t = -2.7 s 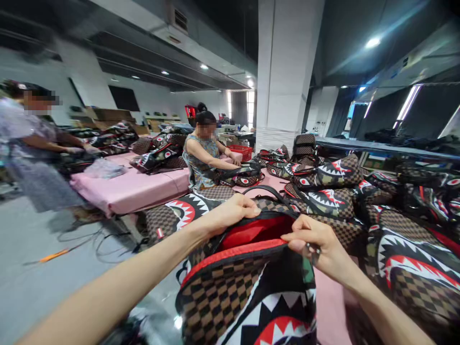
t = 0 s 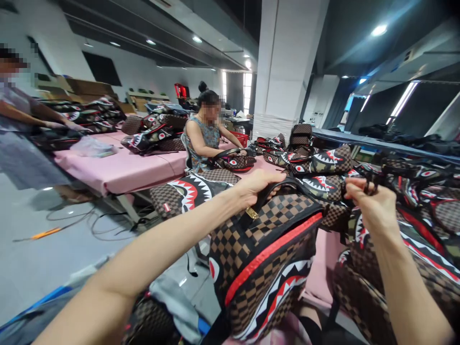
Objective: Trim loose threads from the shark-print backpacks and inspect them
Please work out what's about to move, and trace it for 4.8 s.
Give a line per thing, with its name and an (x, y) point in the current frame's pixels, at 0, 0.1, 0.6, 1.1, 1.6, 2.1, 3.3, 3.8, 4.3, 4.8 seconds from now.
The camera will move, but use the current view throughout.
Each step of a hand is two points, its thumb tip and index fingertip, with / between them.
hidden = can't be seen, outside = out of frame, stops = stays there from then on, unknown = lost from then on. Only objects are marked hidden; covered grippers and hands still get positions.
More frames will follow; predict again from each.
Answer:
checkered shark-print backpack: (264, 259) (271, 264) (271, 275) (283, 274) (295, 263) (305, 233) (307, 238) (318, 237) (314, 243) (312, 255)
small dark thread snips: (369, 185) (369, 186) (347, 229) (358, 200) (340, 265) (370, 237) (351, 217) (393, 248) (389, 232) (375, 210)
left hand: (291, 179)/(280, 184) (300, 182)/(292, 187) (303, 187)/(290, 194) (301, 181)/(297, 188) (307, 172)/(310, 178) (305, 172)/(311, 171) (280, 221)/(289, 208) (343, 248)/(345, 227) (350, 260)/(341, 237) (336, 251)/(333, 219)
right hand: (347, 185)/(345, 183) (351, 186)/(347, 186) (329, 228)/(334, 236) (339, 199)/(352, 214) (327, 240)/(323, 247) (356, 227)/(350, 220) (356, 221)/(346, 216) (380, 240)/(379, 247) (370, 222)/(362, 221) (347, 199)/(348, 215)

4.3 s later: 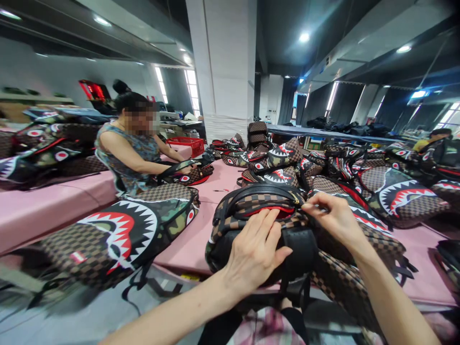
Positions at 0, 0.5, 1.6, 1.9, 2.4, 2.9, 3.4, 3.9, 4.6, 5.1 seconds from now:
checkered shark-print backpack: (262, 240) (259, 253) (269, 261) (275, 260) (281, 263) (279, 267) (277, 268) (267, 243) (262, 238) (261, 242)
small dark thread snips: (321, 208) (304, 194) (283, 191) (307, 192) (295, 221) (293, 220) (296, 220) (361, 238) (315, 229) (318, 230)
left hand: (291, 246)/(284, 226) (280, 241)/(277, 210) (274, 272)/(282, 236) (246, 237)/(263, 230) (246, 253)/(259, 255) (244, 255)/(258, 260) (244, 257)/(258, 261) (264, 187)/(259, 192) (235, 218)/(236, 227) (264, 261)/(252, 267)
right hand: (307, 204)/(302, 204) (282, 189)/(286, 203) (270, 194)/(267, 201) (289, 198)/(285, 194) (299, 219)/(299, 218) (295, 218)/(297, 218) (300, 220)/(300, 219) (329, 220)/(324, 225) (298, 225)/(313, 240) (301, 223)/(311, 236)

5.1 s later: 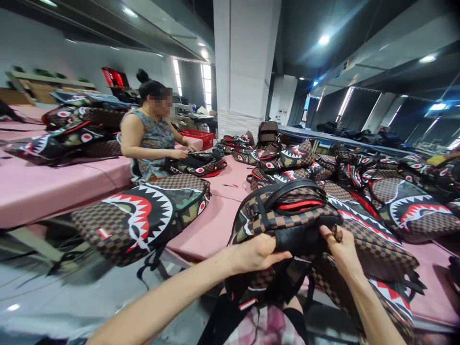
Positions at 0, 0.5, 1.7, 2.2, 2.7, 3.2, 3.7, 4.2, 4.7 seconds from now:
checkered shark-print backpack: (280, 240) (279, 230) (283, 224) (283, 218) (286, 218) (289, 219) (292, 221) stops
small dark thread snips: (336, 234) (330, 226) (338, 199) (304, 220) (282, 208) (282, 213) stops
right hand: (320, 226)/(328, 239) (316, 218)/(327, 233) (328, 197)/(328, 195) (303, 218)/(306, 207) (288, 214)/(288, 208) (289, 216)/(287, 210) (292, 218)/(291, 212) (292, 216)/(288, 209) (294, 215)/(291, 214)

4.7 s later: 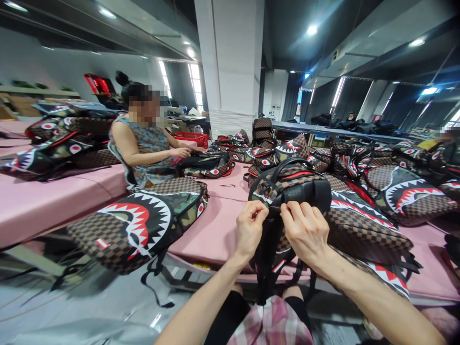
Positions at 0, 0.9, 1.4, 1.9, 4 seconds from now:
checkered shark-print backpack: (286, 217) (286, 216) (285, 218) (284, 227) (264, 252)
small dark thread snips: (277, 208) (277, 207) (319, 202) (347, 226) hidden
left hand: (266, 209)/(267, 215) (264, 209)/(265, 211) (248, 204)/(264, 223) (281, 224)/(281, 217) (284, 201)/(276, 203)
right hand: (289, 209)/(286, 208) (287, 208)/(283, 203) (308, 204)/(314, 197) (327, 222)/(323, 220) (297, 228)/(290, 234)

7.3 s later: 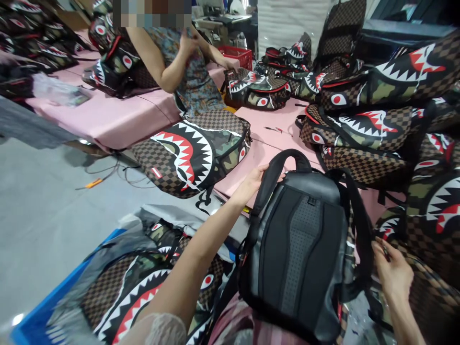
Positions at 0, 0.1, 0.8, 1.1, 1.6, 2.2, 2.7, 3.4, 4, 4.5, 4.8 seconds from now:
checkered shark-print backpack: (300, 247) (301, 249) (298, 250) (300, 250) (294, 248) (296, 260) (297, 241) (321, 259) (314, 258) (310, 256) (304, 262)
small dark thread snips: (383, 249) (387, 251) (279, 217) (278, 209) (283, 215) (300, 235) (372, 281) (386, 308) (405, 343) (417, 340) outside
left hand: (271, 167)/(281, 167) (271, 167)/(281, 167) (272, 167)/(280, 166) (271, 167)/(281, 166) (276, 175)/(278, 178) (274, 221)/(268, 224) (320, 271)/(323, 274) (395, 306)/(375, 306) (381, 292)/(373, 303) (273, 273)/(275, 265) (264, 256)/(263, 260)
right hand: (378, 246)/(382, 241) (376, 247)/(380, 241) (273, 216)/(270, 217) (264, 209)/(269, 216) (270, 214)/(271, 225) (292, 231)/(289, 233) (362, 280)/(364, 271) (398, 271)/(370, 268) (385, 334)/(384, 339) (387, 325)/(393, 333) (388, 327)/(400, 341)

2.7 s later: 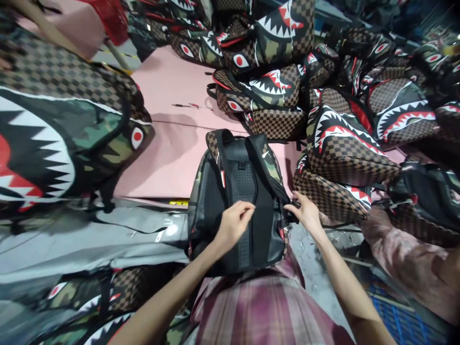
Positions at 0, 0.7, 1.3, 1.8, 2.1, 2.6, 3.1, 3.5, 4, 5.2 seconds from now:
checkered shark-print backpack: (239, 203) (249, 203) (247, 206) (247, 207) (242, 213) (238, 215) (243, 211) (243, 210) (245, 208) (246, 202)
small dark thread snips: (295, 202) (302, 212) (309, 224) (316, 219) (320, 224) (323, 221) (259, 173) (263, 184) (274, 183) (269, 162)
left hand: (252, 212)/(255, 213) (299, 205)/(291, 213) (295, 204)/(292, 213) (221, 237)/(222, 231) (203, 228)/(204, 232) (162, 232)/(170, 230) (238, 165)/(241, 163) (248, 164)/(243, 163) (251, 160)/(249, 163) (248, 171)/(249, 173)
right hand: (289, 205)/(291, 199) (298, 184)/(285, 191) (297, 226)/(301, 230) (301, 221)/(307, 224) (303, 222)/(312, 226) (312, 221)/(318, 217) (261, 173)/(256, 164) (261, 179)/(266, 184) (267, 182)/(274, 188) (272, 163)/(269, 160)

